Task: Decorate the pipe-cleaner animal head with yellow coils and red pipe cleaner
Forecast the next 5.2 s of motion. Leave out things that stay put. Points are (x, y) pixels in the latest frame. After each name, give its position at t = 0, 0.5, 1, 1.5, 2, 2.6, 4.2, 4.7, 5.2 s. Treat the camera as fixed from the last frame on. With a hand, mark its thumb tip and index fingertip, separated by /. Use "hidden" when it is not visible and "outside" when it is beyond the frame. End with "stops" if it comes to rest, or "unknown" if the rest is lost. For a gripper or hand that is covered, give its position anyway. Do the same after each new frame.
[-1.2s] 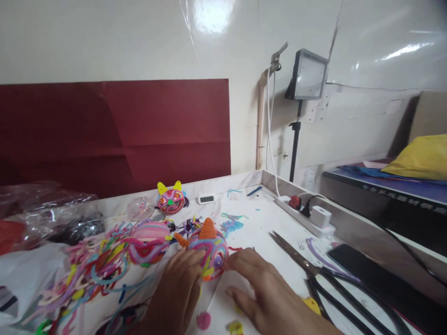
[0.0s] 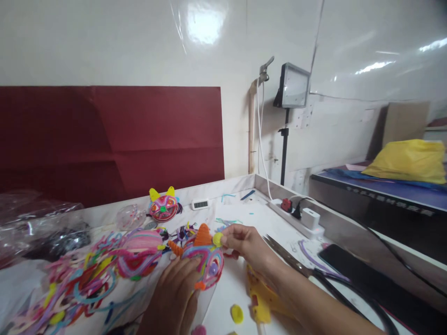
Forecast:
pipe-cleaner animal head with orange ears: (203, 262) (203, 262) (203, 262) (203, 263) (203, 263) (204, 263) (207, 257) stops
small yellow coil: (218, 239) (217, 238) (215, 240) (215, 241) (216, 240) (218, 240) (229, 237) stops
left hand: (193, 291)/(202, 272) (193, 293)/(202, 275) (193, 291)/(202, 274) (192, 291)/(203, 273) (192, 291)/(202, 274) (191, 292)/(203, 272) (192, 293)/(206, 274) (192, 292)/(201, 272) (167, 291)/(171, 295)
right hand: (220, 237)/(222, 239) (217, 237)/(220, 239) (219, 238)/(218, 243) (220, 239)/(218, 244) (219, 241)/(217, 243) (225, 245)/(220, 239) (301, 316)/(287, 308) unknown

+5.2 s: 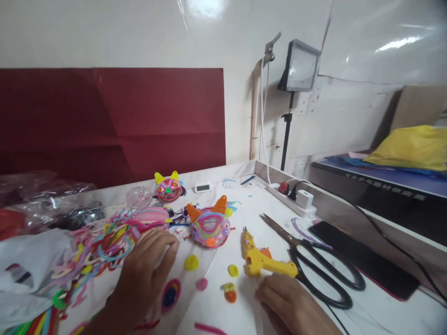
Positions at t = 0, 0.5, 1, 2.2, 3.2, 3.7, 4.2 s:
small yellow coil: (228, 288) (228, 288) (228, 288) (226, 273) (183, 240) (180, 224) (184, 227)
large yellow coil: (191, 263) (189, 266) (194, 265) (207, 286) (207, 282) stops
left hand: (174, 245)/(178, 250) (178, 263)/(186, 270) (189, 269)/(188, 265) (203, 280)/(207, 285) (183, 239)/(181, 243) (180, 223)/(179, 225) (185, 228)/(183, 226)

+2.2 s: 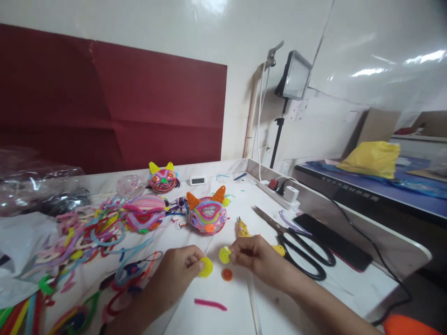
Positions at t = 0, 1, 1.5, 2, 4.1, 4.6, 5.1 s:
yellow hot glue gun: (246, 234) (246, 234) (246, 234) (250, 240) (199, 241) (194, 238) (193, 235)
small yellow coil: (225, 254) (183, 225) (179, 212) (182, 214) hidden (188, 223) (190, 224)
left hand: (203, 260)/(207, 265) (184, 224)/(181, 228) (179, 210)/(177, 212) (184, 215)/(182, 213) unknown

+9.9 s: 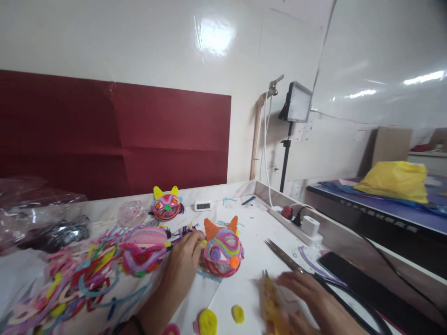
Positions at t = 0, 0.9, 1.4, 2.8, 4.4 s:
yellow hot glue gun: hidden (279, 319) (279, 319) (279, 319) (287, 289)
pipe-cleaner animal head with orange ears: (223, 251) (221, 254) (219, 256) (219, 255) (222, 261)
small yellow coil: (204, 244) (199, 246) (196, 250) (195, 255) (195, 255)
left hand: (198, 242)/(205, 245) (198, 246)/(198, 248) (196, 253)/(197, 253) (182, 250)/(183, 248) unknown

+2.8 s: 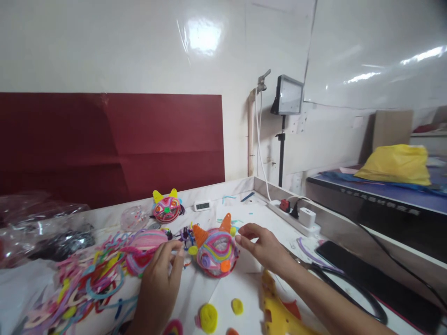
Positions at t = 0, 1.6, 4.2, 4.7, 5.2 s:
yellow hot glue gun: (277, 312) (287, 282) (285, 292) stops
red pipe cleaner: hidden hidden hidden (102, 308) (71, 325)
right hand: (237, 235)/(239, 237) (304, 291)/(280, 278) unknown

